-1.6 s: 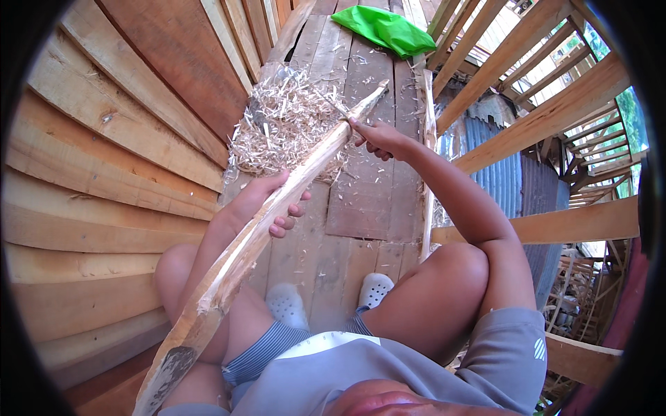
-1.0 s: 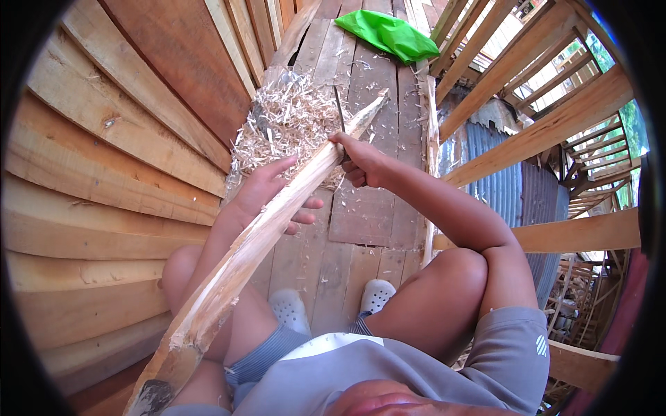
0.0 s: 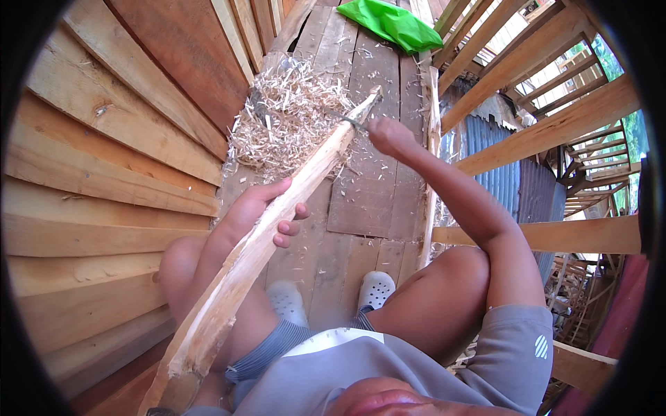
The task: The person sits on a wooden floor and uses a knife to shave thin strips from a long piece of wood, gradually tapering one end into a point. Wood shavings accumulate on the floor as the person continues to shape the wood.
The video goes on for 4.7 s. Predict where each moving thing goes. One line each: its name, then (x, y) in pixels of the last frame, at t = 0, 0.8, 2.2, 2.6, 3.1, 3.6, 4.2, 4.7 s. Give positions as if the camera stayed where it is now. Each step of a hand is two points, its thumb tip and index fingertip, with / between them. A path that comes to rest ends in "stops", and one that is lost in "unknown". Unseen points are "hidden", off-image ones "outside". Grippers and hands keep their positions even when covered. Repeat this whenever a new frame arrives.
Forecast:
long tapered wooden stick: (262, 233) (260, 226) (269, 222) (267, 223) (265, 221) (265, 218) (263, 213) (262, 219)
knife with dark handle: (359, 125) (375, 125) (365, 118) (368, 118) (352, 119) (352, 119) (356, 120) (344, 120)
left hand: (287, 180)/(307, 186) (286, 180)/(302, 182) (287, 186)/(299, 177) (277, 189)/(290, 181) (281, 185)/(295, 175) (279, 184)/(296, 175) (273, 178)/(302, 181) (277, 176)/(302, 172)
right hand: (375, 132)/(381, 136) (385, 141)/(388, 142) (368, 117)/(384, 139) (372, 117)/(384, 139) (361, 116)/(378, 135) (361, 120)/(376, 141) (359, 124)/(368, 145) (352, 125)/(364, 148)

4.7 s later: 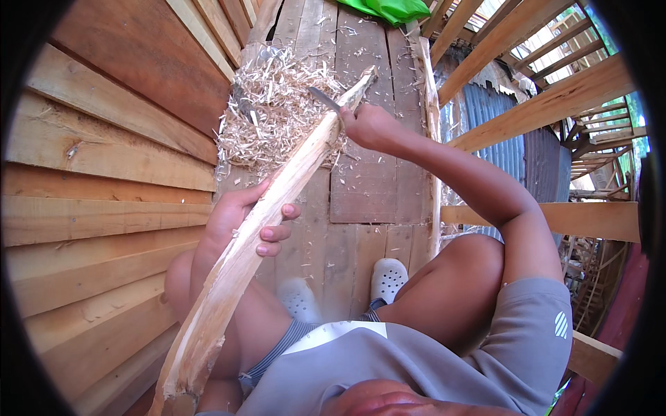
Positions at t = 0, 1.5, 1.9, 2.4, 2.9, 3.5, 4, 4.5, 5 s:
long tapered wooden stick: (256, 229) (252, 232) (253, 241) (254, 248) (262, 261) (264, 255) (257, 246) (247, 246) (246, 251)
knife with dark handle: (334, 106) (345, 105) (348, 117) (340, 134) (343, 131) (345, 127) (315, 138) (318, 119) (317, 123)
left hand: (266, 181)/(293, 172) (269, 169)/(297, 170) (275, 168)/(303, 167) (275, 171)/(307, 171) (291, 171)/(320, 179) (294, 169)/(330, 187) (283, 169)/(322, 181) (276, 167)/(316, 179) (273, 170)/(312, 181)
right hand: (344, 110)/(360, 133) (362, 108)/(377, 120) (370, 128)/(374, 119) (370, 144)/(354, 132) (360, 143)/(364, 138) (362, 124)/(375, 139) (347, 121)/(362, 140) (343, 112)/(358, 130) (342, 112)/(358, 128)

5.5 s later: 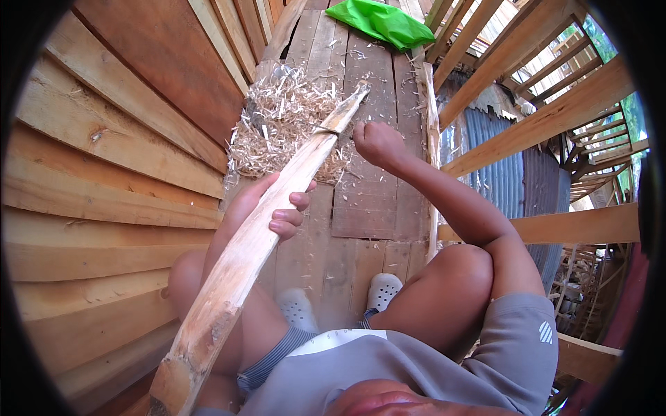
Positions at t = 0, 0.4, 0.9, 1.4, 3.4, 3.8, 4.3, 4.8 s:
long tapered wooden stick: (253, 241) (247, 238) (246, 245) (252, 252) (274, 243) (279, 248) (264, 241) (263, 251)
knife with dark handle: (335, 133) (309, 152) (323, 133) hidden (388, 107) (376, 122) (374, 121) (345, 131)
left hand: (279, 175)/(313, 186) (276, 174)/(309, 185) (277, 168)/(307, 181) (283, 175)/(308, 190) (298, 192)/(310, 204) (309, 190)/(322, 200) (293, 185)/(313, 194) (285, 184)/(313, 207)
right hand: (357, 126)/(365, 145) (338, 130)/(352, 154) (344, 124)/(355, 141) (387, 120)/(398, 132) (393, 117)/(393, 132) (380, 126)/(393, 147) (372, 126)/(390, 150) (352, 129)/(377, 150)

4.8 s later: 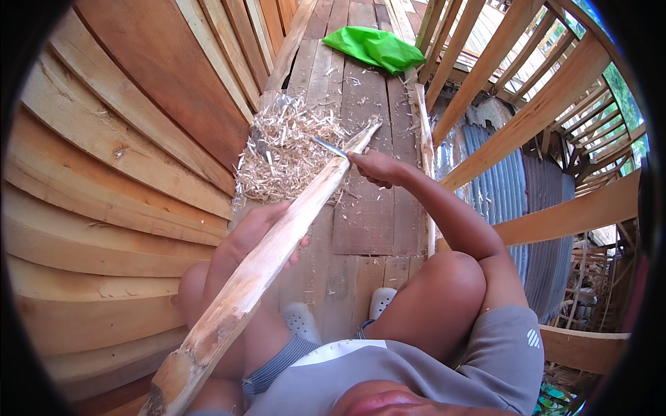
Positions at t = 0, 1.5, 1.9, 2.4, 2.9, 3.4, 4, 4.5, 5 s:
long tapered wooden stick: (265, 258) (250, 251) (252, 244) (253, 242) (246, 250) (246, 252) (244, 247) (233, 252) (238, 259)
knife with dark handle: (340, 153) (337, 163) (328, 165) (344, 150) (317, 172) (330, 166) (341, 151) (312, 176) (338, 150)
left hand: (285, 199)/(311, 219) (286, 196)/(313, 202) (288, 188)/(307, 192) (282, 190)/(304, 192) (278, 196)/(296, 201) (276, 202)/(295, 208) (270, 200)/(290, 204) (263, 203)/(282, 208) (264, 207)/(285, 210)
right hand: (347, 151)/(370, 169) (350, 174)/(355, 171) (342, 151)/(359, 169) (352, 150)/(366, 169) (335, 162)/(351, 180) (343, 160)/(357, 178) (355, 158)/(364, 170) (337, 159)/(351, 177) (351, 150)/(362, 165)

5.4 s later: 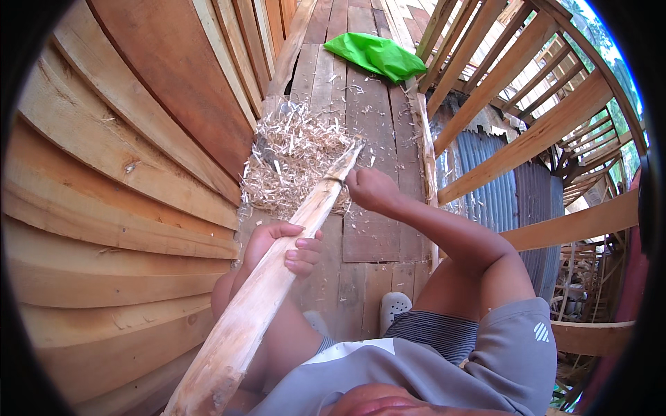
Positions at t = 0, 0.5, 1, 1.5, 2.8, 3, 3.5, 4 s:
long tapered wooden stick: (271, 277) (270, 283) (288, 275) (289, 275) (284, 275) (281, 274) (293, 277) (292, 260)
knife with dark handle: (338, 181) (345, 163) (361, 157) (353, 156) (347, 158) (350, 161) (342, 167) (358, 153)
left hand: (296, 228)/(319, 232) (298, 226)/(320, 232) (317, 214)/(340, 220) (320, 209)/(342, 214) (311, 214)/(335, 219) (310, 212)/(334, 218) (310, 213)/(335, 213) (322, 194)/(347, 199)
right hand: (356, 174)/(365, 188) (355, 162)/(368, 177) (372, 155)/(378, 175) (358, 162)/(372, 183) (354, 163)/(366, 187) (355, 157)/(373, 179) (357, 163)/(362, 187) (370, 156)/(375, 174)

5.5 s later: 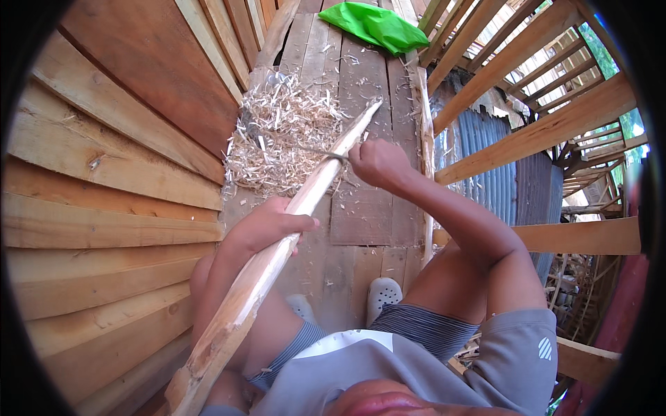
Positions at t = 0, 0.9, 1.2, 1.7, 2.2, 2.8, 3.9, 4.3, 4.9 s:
long tapered wooden stick: (275, 254) (274, 259) (275, 259) (266, 267) (267, 284) (257, 270) (277, 249) stops
knife with dark handle: (337, 157) (352, 150) (349, 158) (337, 161) (335, 173) (390, 106) (359, 128) (353, 133) (353, 130)
left hand: (319, 222)/(310, 223) (319, 232)/(313, 223) (317, 234)/(312, 220) (319, 227)/(313, 216) (320, 249)/(314, 237) (301, 222)/(300, 223) (284, 226)/(299, 243) (285, 239)/(290, 253) (287, 234)/(290, 249)
right hand: (360, 154)/(371, 156) (367, 144)/(379, 158) (366, 148)/(377, 161) (355, 155)/(363, 161) (357, 166)/(369, 171) (389, 111)/(405, 121) (366, 126)/(372, 131) (368, 132)/(374, 142) (364, 128)/(369, 144)

